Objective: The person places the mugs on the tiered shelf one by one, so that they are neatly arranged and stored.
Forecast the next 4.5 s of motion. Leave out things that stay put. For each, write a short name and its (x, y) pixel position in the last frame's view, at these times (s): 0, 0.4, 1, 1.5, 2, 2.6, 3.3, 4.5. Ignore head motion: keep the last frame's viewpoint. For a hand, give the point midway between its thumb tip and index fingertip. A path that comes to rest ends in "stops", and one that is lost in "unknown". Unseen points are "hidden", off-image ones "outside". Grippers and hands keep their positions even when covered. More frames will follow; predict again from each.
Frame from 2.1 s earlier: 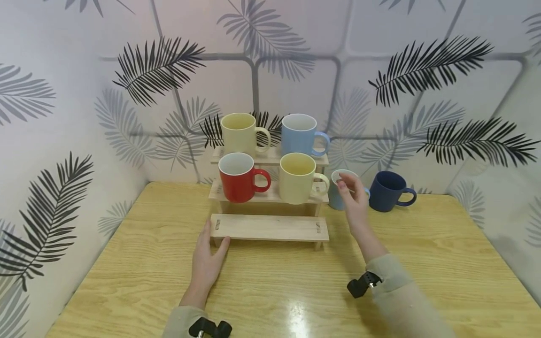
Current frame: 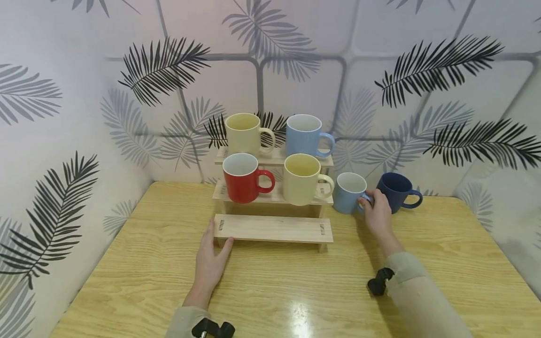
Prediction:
light blue mug: (349, 193) (348, 196) (347, 206) (356, 213) (346, 226) (297, 228) (255, 226) (244, 219)
right hand: (357, 194) (354, 196) (353, 198) (364, 203) (356, 216) (312, 219) (270, 216) (264, 209)

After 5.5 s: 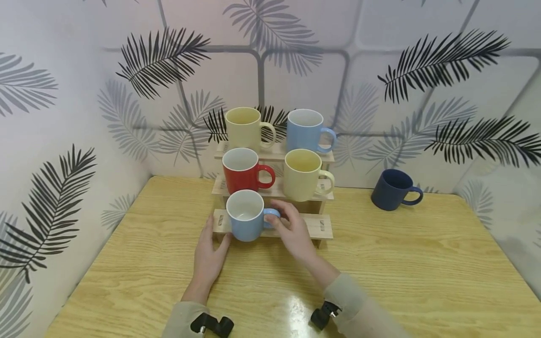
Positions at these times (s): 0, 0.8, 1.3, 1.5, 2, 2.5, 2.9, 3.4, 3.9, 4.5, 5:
dark navy mug: (392, 190) (392, 190) (392, 190) (392, 190) (392, 190) (392, 190) (389, 191) (385, 192) (379, 202) (369, 216) (350, 218)
right hand: (270, 206) (331, 220) (380, 189) (393, 181) (404, 177) (405, 183) (398, 187) (390, 192) (383, 196) (378, 210) (362, 214)

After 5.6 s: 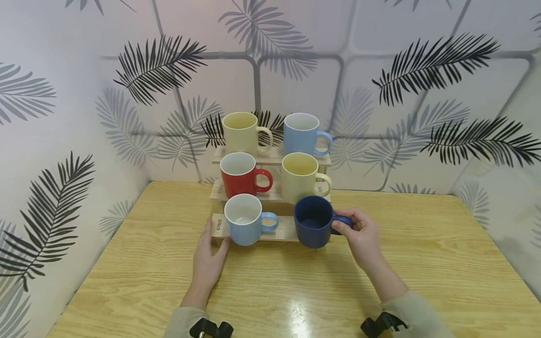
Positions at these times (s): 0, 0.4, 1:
right hand: (329, 215) (319, 212) (318, 211)

